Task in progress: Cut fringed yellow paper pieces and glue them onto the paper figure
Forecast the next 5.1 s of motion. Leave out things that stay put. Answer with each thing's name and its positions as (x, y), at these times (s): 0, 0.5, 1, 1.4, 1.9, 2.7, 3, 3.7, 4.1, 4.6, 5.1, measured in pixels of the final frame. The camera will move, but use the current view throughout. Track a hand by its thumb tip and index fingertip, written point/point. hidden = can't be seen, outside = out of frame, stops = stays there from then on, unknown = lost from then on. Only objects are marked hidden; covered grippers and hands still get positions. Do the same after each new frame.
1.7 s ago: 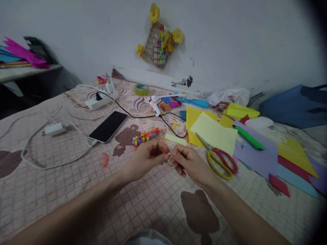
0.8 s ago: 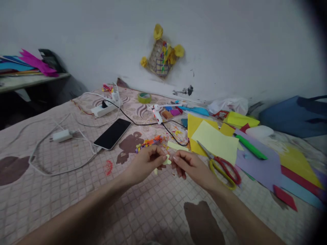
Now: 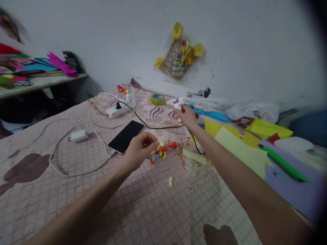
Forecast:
white hot glue gun: (178, 105) (222, 147) (209, 171) (206, 172) (206, 171) (175, 114) (179, 117) (181, 120) stops
small pale yellow paper cutout: (160, 143) (160, 149) (162, 167) (163, 170) (163, 170) (156, 159) (160, 164) (157, 156) (147, 146) (160, 153) (161, 156)
left hand: (160, 144)/(157, 144) (158, 152)/(157, 153) (155, 167)/(159, 169) (156, 170)/(160, 173) (155, 169)/(160, 173) (153, 159)/(151, 159) (160, 162)/(155, 163) (157, 157)/(151, 158) (145, 146)/(141, 149) (160, 153)/(155, 154) (163, 157)/(157, 155)
right hand: (176, 109)/(177, 112) (212, 159)/(218, 168) (205, 186)/(200, 184) (203, 187)/(204, 191) (202, 186)/(203, 189) (174, 119)/(174, 117) (180, 123)/(180, 121) (175, 153)/(167, 145) (172, 147)/(170, 144) (172, 156)/(170, 149) (172, 158)/(170, 150)

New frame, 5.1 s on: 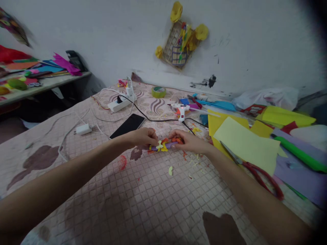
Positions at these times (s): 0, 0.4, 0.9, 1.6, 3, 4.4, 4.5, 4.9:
multicolored paper figure: (165, 145) (165, 146) (165, 146) (164, 146) (180, 146) stops
small pale yellow paper cutout: (170, 171) (170, 171) (170, 171) (170, 171) (182, 161) (186, 160) (188, 162) (197, 168)
left hand: (161, 147)/(155, 145) (159, 148)/(158, 146) (156, 145)/(155, 139) (156, 152)/(156, 147) (177, 165)/(179, 157) (181, 157)/(185, 153) (189, 168)/(191, 160) (202, 170)/(196, 170)
right hand: (171, 148)/(169, 140) (172, 148)/(169, 141) (172, 149)/(170, 143) (172, 141)/(169, 135) (183, 162)/(187, 170) (187, 163)/(191, 170) (188, 167)/(192, 172) (209, 166)/(201, 179)

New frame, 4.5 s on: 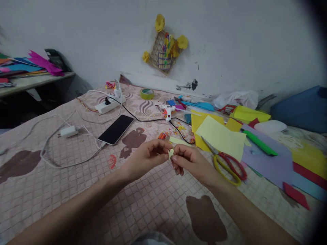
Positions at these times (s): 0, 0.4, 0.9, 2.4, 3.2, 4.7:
red and yellow handled scissors: (222, 161) (222, 161) (222, 161) (226, 153) (202, 164) (195, 184)
small pale yellow paper cutout: (171, 153) (178, 158) (181, 164) (176, 160) (182, 171) (168, 150)
left hand: (170, 158)/(173, 151) (181, 158)/(177, 160) (183, 163)/(178, 166) (177, 160)/(172, 162) (185, 171)/(178, 173) (169, 151)/(165, 154)
right hand: (171, 157)/(174, 161) (186, 154)/(181, 166) (182, 158)/(184, 168) (226, 157)/(231, 158) (184, 172)/(188, 169) (188, 190)/(190, 187)

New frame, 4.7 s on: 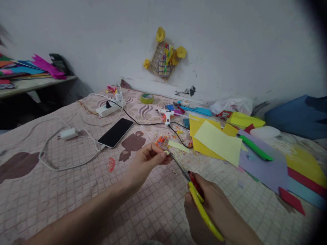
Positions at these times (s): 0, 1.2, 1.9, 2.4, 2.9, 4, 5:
red and yellow handled scissors: (193, 188) (196, 188) (195, 187) (202, 178) (213, 175) (212, 174) (215, 174)
small pale yellow paper cutout: (167, 152) (168, 154) (168, 153) (177, 166) (185, 177) stops
left hand: (168, 154)/(164, 157) (168, 155)/(164, 157) (169, 154)/(165, 157) (178, 166)/(173, 169) (188, 179)/(181, 182) (181, 182)/(184, 181) (185, 179)/(186, 185)
right hand: (186, 194)/(188, 190) (189, 192)/(193, 188) (190, 198)/(192, 200) (182, 182)/(185, 181) (188, 174)/(192, 178) (187, 176)/(191, 177) (187, 179)/(191, 177)

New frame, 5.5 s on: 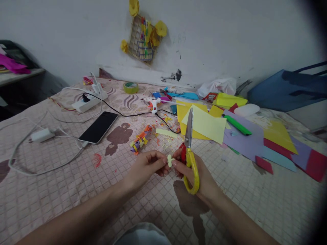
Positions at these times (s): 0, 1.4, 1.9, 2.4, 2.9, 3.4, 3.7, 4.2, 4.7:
white hot glue gun: (154, 103) (152, 102) (170, 88) (175, 125) (171, 133) (173, 128) (160, 96) (148, 99) (147, 101)
red and yellow handled scissors: (190, 153) (195, 134) stops
small pale yellow paper cutout: (170, 161) (125, 127) (135, 135) (133, 141) (134, 143) (132, 142) (130, 139) (129, 134) (131, 133)
orange paper square: hidden hidden (162, 98) (169, 170) stops
left hand: (171, 159)/(168, 166) (126, 127)/(123, 130) (133, 136)/(132, 136) (129, 141)/(130, 142) (131, 145)/(133, 145) (130, 144)/(131, 143) (127, 140)/(126, 140) (125, 135)/(122, 135) (133, 135)/(129, 135)
right hand: (171, 161)/(174, 160) (154, 104)/(155, 102) (172, 97)/(175, 94) (174, 137)/(179, 147) (170, 147)/(181, 158) (171, 141)/(184, 152) (157, 105)/(158, 109) (149, 108)/(152, 102) (154, 134)/(148, 130)

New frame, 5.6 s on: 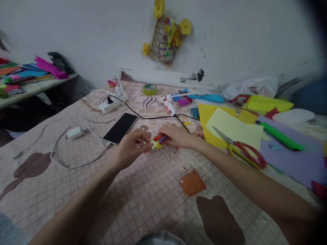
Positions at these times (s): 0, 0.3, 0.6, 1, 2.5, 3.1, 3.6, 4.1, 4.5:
left hand: (153, 144)/(151, 145) (148, 142)/(146, 143) (149, 138)/(147, 139) (149, 139)/(147, 139) (149, 139)/(150, 142) (149, 139)/(151, 139) (149, 142)/(152, 138) (148, 142)/(153, 138) (148, 142)/(151, 141)
right hand: (162, 142)/(160, 140) (161, 141)/(160, 140) (162, 140)/(157, 135) (161, 140)/(155, 133) stops

